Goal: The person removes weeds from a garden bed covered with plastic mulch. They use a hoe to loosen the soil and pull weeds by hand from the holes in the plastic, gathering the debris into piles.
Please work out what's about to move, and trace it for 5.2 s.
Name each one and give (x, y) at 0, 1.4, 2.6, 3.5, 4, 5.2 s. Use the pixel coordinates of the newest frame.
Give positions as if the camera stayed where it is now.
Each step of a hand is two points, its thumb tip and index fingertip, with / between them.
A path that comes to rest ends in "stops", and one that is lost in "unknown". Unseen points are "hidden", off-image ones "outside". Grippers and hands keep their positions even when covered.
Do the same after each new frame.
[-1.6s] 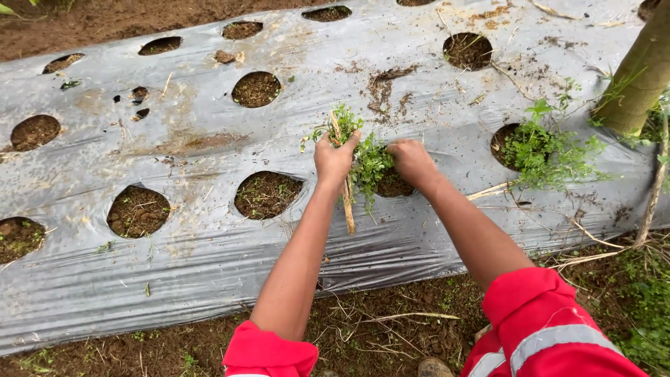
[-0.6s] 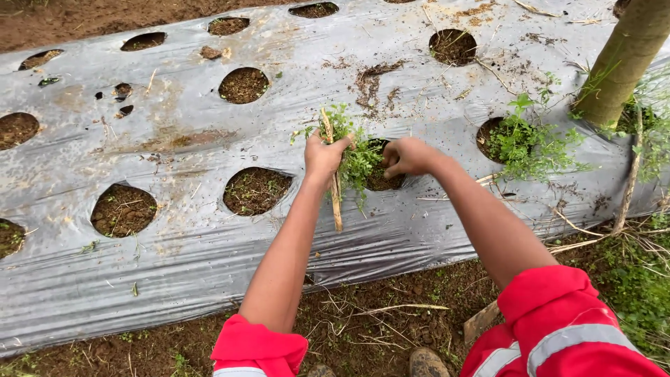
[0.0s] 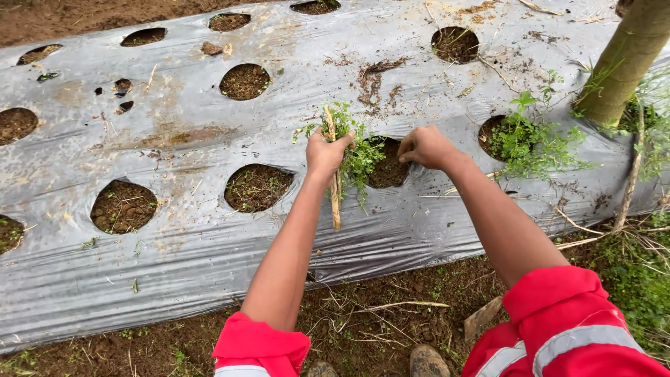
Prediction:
bunch of green weeds and dry stalks: (335, 142) (318, 143) (329, 144) (340, 144) (328, 144) (324, 144)
left hand: (357, 137)/(332, 133) (334, 125)/(304, 131) (346, 134)/(326, 134) (368, 144)/(334, 133) (346, 141)/(333, 140) (343, 135)/(310, 138)
right hand: (400, 160)/(397, 155) (364, 175)/(366, 171) (366, 171)/(367, 155) (364, 152)/(363, 147) (376, 155)/(365, 144) (374, 155)/(376, 146)

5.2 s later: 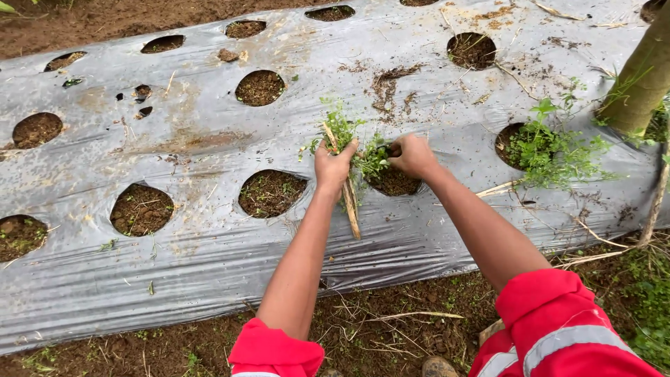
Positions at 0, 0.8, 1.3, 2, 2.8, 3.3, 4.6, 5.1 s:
left hand: (358, 142)/(324, 143) (359, 144)/(333, 140) (352, 135)/(325, 141) (352, 138)/(319, 142) (347, 140)/(312, 141) (345, 141)/(310, 144) (356, 126)/(332, 139) (359, 144)/(334, 146)
right hand: (388, 161)/(389, 152) (397, 148)/(396, 148) (391, 168)/(385, 162) (384, 173)/(377, 163) (370, 187)/(369, 159) (399, 149)/(398, 147) (411, 156)/(410, 149) (400, 171)/(398, 166)

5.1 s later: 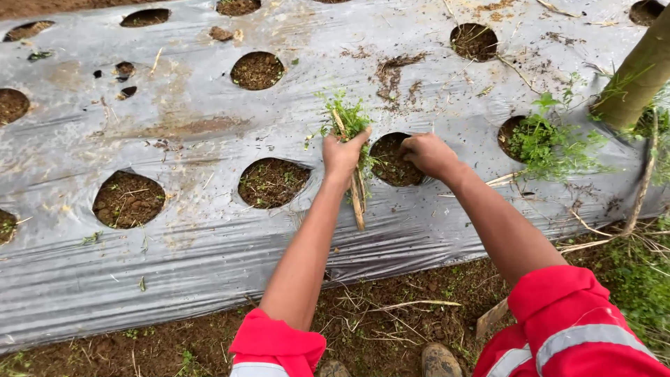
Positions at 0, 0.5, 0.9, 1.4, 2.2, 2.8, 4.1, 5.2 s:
bunch of green weeds and dry stalks: (349, 138) (403, 142) (399, 135) (460, 133) (535, 134) (513, 130) (505, 131) (561, 114)
left hand: (368, 132)/(340, 134) (429, 141)/(399, 138) (424, 131)/(393, 135) (492, 132)/(449, 127) (569, 144)/(530, 120) (549, 138)/(512, 130) (543, 136)/(492, 125) (592, 122)/(570, 97)
right hand: (403, 161)/(401, 156) (437, 151)/(429, 134) (518, 122)/(522, 118) (522, 164)/(543, 172) (541, 178)/(540, 176) (578, 153)/(574, 143) (544, 159)/(546, 158) (588, 91)/(585, 80)

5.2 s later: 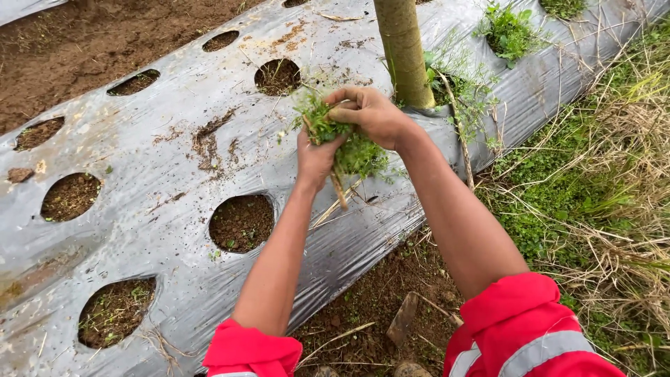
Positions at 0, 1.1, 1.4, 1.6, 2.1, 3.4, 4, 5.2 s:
bunch of green weeds and dry stalks: (328, 136) (308, 153) (314, 155) (319, 152) (320, 154) (320, 162) (292, 155) (308, 149)
leafy green weed clump: (363, 157) (363, 157) (363, 157) (363, 157) (363, 157) (363, 157) (356, 144) (358, 159)
left hand: (357, 132)/(335, 115) (334, 140)/(307, 141) (339, 148)/(306, 149) (342, 141)/(312, 144) (339, 148)/(327, 140) (337, 139)/(312, 155) (296, 121)/(280, 142) (331, 140)/(307, 143)
right hand: (328, 113)/(325, 103) (373, 161)/(374, 163) (371, 155)/(366, 148) (363, 130)/(356, 128) (337, 122)/(332, 119) (340, 141)/(338, 133) (363, 143)/(355, 142) (338, 121)/(349, 100)

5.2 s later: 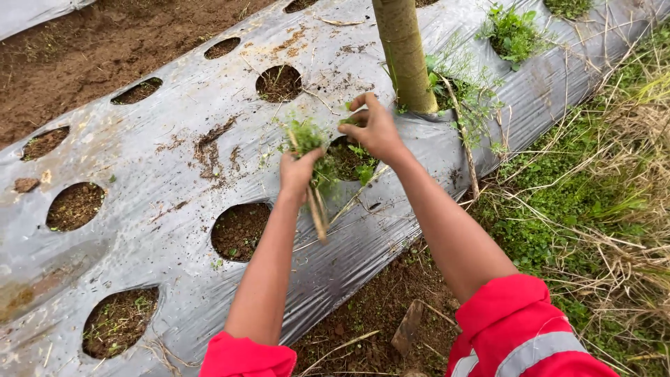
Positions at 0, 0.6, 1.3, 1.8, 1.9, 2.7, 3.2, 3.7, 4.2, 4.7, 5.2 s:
bunch of green weeds and dry stalks: (310, 157) (319, 171) (319, 173) (320, 173) (319, 172) (318, 171) (320, 172) stops
left hand: (333, 148)/(309, 151) (330, 166)/(309, 167) (333, 169)/(315, 170) (331, 173)/(313, 171) (330, 172)/(311, 171) (327, 165)/(312, 169) (328, 150)/(302, 166) (328, 160)/(303, 171) (329, 161)/(310, 170) stops
right hand: (340, 129)/(351, 109) (365, 161)/(357, 150) (365, 158)/(366, 155) (366, 122)/(368, 124) (366, 151)/(368, 150) (350, 147)/(351, 147) (346, 156)/(343, 150) (349, 168)/(345, 171) (346, 179)/(347, 173) (366, 157)/(365, 156) (374, 178)/(374, 169)

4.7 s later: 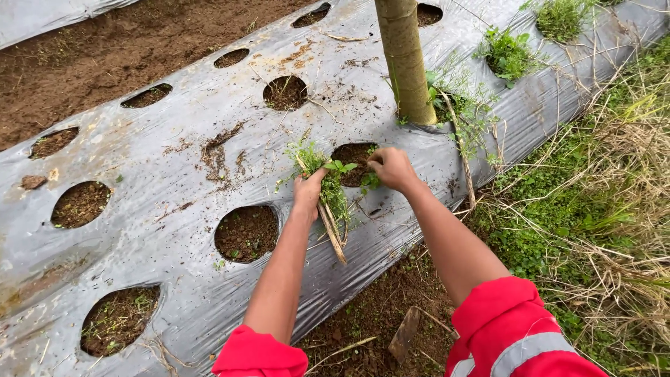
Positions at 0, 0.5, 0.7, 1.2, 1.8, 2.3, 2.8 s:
right hand: (367, 164)/(366, 162) (373, 184)/(374, 176) (373, 182)/(378, 174) (362, 165)/(369, 165) (350, 156)/(358, 149) (371, 180)/(374, 165) (376, 157)/(374, 152)

